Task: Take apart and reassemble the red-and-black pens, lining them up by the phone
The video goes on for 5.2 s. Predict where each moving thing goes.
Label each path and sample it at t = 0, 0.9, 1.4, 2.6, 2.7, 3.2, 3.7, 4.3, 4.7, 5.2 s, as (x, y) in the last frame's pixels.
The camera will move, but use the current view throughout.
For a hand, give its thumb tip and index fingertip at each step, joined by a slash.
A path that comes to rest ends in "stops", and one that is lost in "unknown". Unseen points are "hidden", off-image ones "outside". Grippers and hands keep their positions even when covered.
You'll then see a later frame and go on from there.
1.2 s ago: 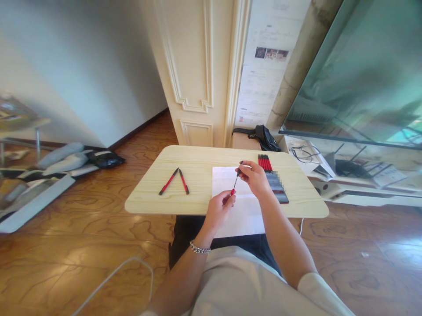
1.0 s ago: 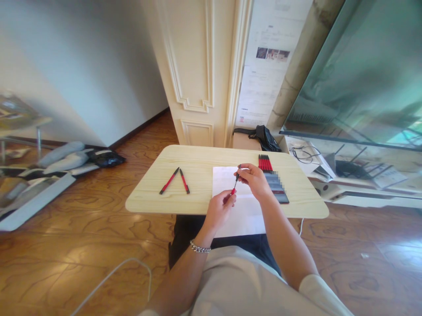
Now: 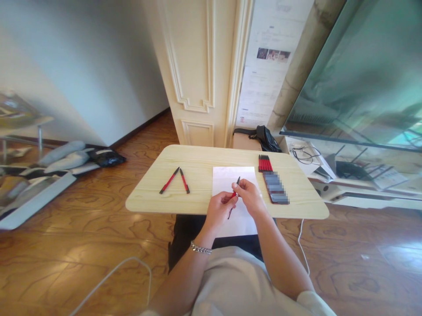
red-and-black pen: (233, 195) (234, 200) (234, 201) (235, 201) (235, 202) (236, 201) (234, 184) (257, 183) stops
black pen grip tip: (238, 182) (237, 184) (236, 185) (237, 186) (237, 188) (238, 188) (220, 179) (247, 193) stops
left hand: (238, 197)/(237, 198) (239, 197)/(240, 199) (239, 198)/(241, 201) (241, 199)/(240, 199) (241, 199)/(240, 200) (241, 196)/(240, 197) (235, 181)/(237, 183) (228, 192)/(229, 190) (229, 193)/(231, 192) (230, 183)/(233, 179)
right hand: (235, 183)/(236, 188) (240, 181)/(236, 180) (239, 182)/(234, 183) (240, 181)/(235, 182) (239, 181)/(234, 182) (240, 181)/(235, 182) (243, 187)/(243, 185) (271, 169)/(261, 173) (268, 170)/(261, 175) (270, 167)/(263, 172)

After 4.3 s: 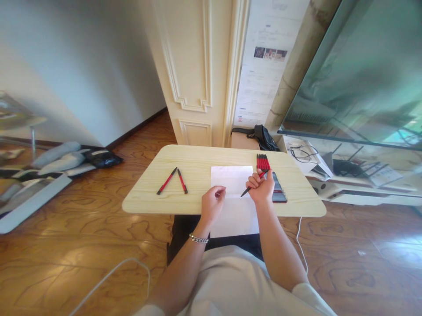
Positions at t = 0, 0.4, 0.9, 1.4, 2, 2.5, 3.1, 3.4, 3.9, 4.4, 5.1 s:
red-and-black pen: (255, 183) (254, 184) (255, 182) (253, 168) (247, 168) (247, 170) (249, 169) (254, 172) (256, 177) (250, 179) (246, 189)
black pen grip tip: (245, 192) (245, 193) (247, 191) (243, 171) (237, 170) (238, 171) (239, 168) (245, 177) (247, 187) (239, 184) (240, 176)
left hand: (226, 191)/(227, 189) (227, 193)/(229, 191) (228, 183)/(231, 179) (231, 183)/(229, 175) (231, 183)/(229, 176) (231, 184)/(229, 176) (231, 183)/(229, 176) (231, 183)/(229, 177) (230, 182)/(231, 179) (248, 190)/(251, 191) (246, 185)/(247, 187)
right hand: (268, 168)/(259, 172) (266, 169)/(259, 174) (267, 166)/(261, 171) (266, 156)/(253, 163) (240, 167)/(239, 170) (240, 171)/(238, 173) (242, 166)/(242, 170) (253, 162)/(251, 163) (270, 163)/(259, 173) (267, 167)/(262, 166) (249, 197)/(247, 192)

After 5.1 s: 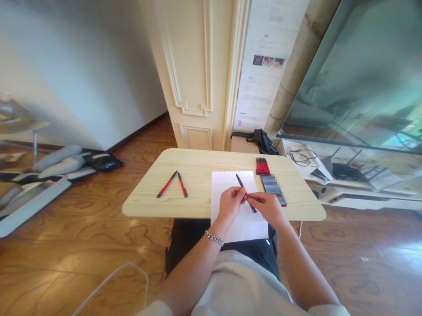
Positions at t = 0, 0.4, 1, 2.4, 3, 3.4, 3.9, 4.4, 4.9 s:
red-and-black pen: (246, 193) (278, 165) (271, 166) stops
red-and-black pen: (182, 184) (182, 184) (182, 184) (180, 182) (185, 179) (232, 190) (232, 192) stops
black pen grip tip: hidden hidden hidden hidden (187, 171) (234, 177) (233, 184) stops
left hand: (246, 189)/(247, 191) (233, 191)/(233, 188) (232, 193)/(232, 191) (186, 186)/(182, 189) (188, 184)/(186, 191) (232, 194)/(231, 199) (231, 196)/(230, 198) (225, 194)/(223, 199) (220, 196)/(219, 200)
right hand: (249, 200)/(247, 196) (277, 169)/(278, 169) (271, 169)/(273, 169) (250, 187)/(249, 188) (248, 193)/(246, 194) (239, 191)/(236, 192) (250, 193)/(247, 195) (253, 194)/(250, 195) (239, 187)/(240, 191)

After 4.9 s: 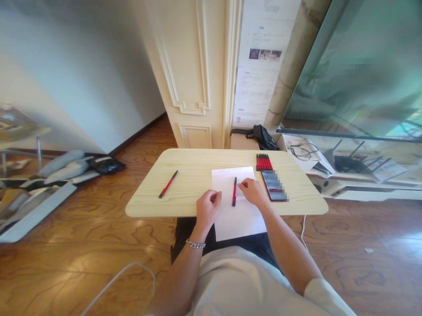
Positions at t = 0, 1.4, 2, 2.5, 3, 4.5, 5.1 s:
red-and-black pen: (235, 191) (234, 193) (236, 203) (236, 203) (234, 202) stops
left hand: (221, 194)/(220, 198) (239, 194)/(240, 200) (239, 194)/(241, 202) (238, 195)/(241, 201) (237, 194)/(239, 195) (233, 194)/(234, 193) (233, 195)/(234, 194)
right hand: (240, 184)/(241, 188) (239, 177)/(233, 183) (239, 180)/(236, 184) (238, 181)/(233, 184) (238, 182)/(235, 184) (233, 182)/(229, 182) (235, 177)/(232, 177)

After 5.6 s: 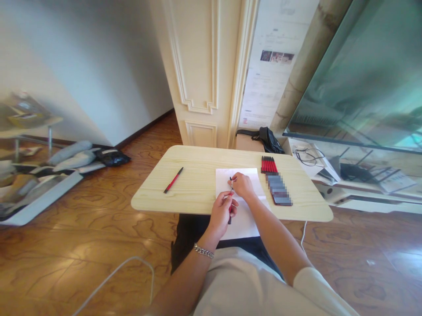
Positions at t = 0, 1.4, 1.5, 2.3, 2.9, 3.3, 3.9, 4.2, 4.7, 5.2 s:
red-and-black pen: (231, 208) (232, 207) (233, 207) (234, 207) (237, 204) (239, 205) (238, 204) (238, 201) (249, 183) (246, 182)
thin pen ink refill: (232, 188) (233, 189) (234, 188) (238, 182) stops
left hand: (234, 195)/(234, 194) (235, 195)/(236, 193) (235, 195)/(236, 193) (237, 197)/(237, 193) (239, 193)/(238, 197) (243, 194)/(240, 195) (240, 192)/(241, 194) (237, 191)/(238, 193) (240, 194)/(238, 190) (235, 193)/(234, 191)
right hand: (230, 181)/(232, 179) (237, 179)/(237, 185) (237, 182)/(236, 188) (238, 181)/(239, 182) (241, 192)/(238, 200) (242, 191)/(236, 193) (244, 183)/(243, 184) (246, 187)/(244, 188) (249, 184)/(248, 184) (249, 182)/(248, 186)

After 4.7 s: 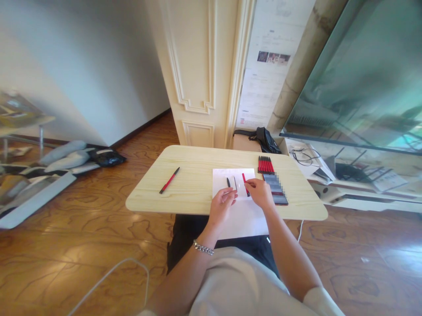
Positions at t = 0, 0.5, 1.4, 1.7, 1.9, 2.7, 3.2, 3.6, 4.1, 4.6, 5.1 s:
red-and-black pen: (245, 183) (243, 183) (244, 182) (242, 182) (235, 185) (226, 188) (228, 191) stops
thin pen ink refill: (235, 183) (235, 183) (235, 183) (235, 183) (235, 183) (235, 183) (235, 183) (235, 183) (235, 183) (237, 180) (241, 173)
left hand: (236, 194)/(234, 190) (231, 193)/(230, 192) (219, 193)/(220, 191) (225, 193)/(226, 190) (236, 193)/(234, 184) (231, 191)/(231, 188) (232, 193)/(233, 189) stops
right hand: (246, 185)/(244, 184) (246, 183)/(244, 187) (242, 182)/(245, 183) (243, 178)/(242, 181) (237, 184)/(235, 184) (241, 185)/(240, 185) (238, 180)/(235, 177) (236, 183)/(233, 181) (239, 181)/(238, 181) (238, 180)/(238, 182) (243, 172)/(243, 170)

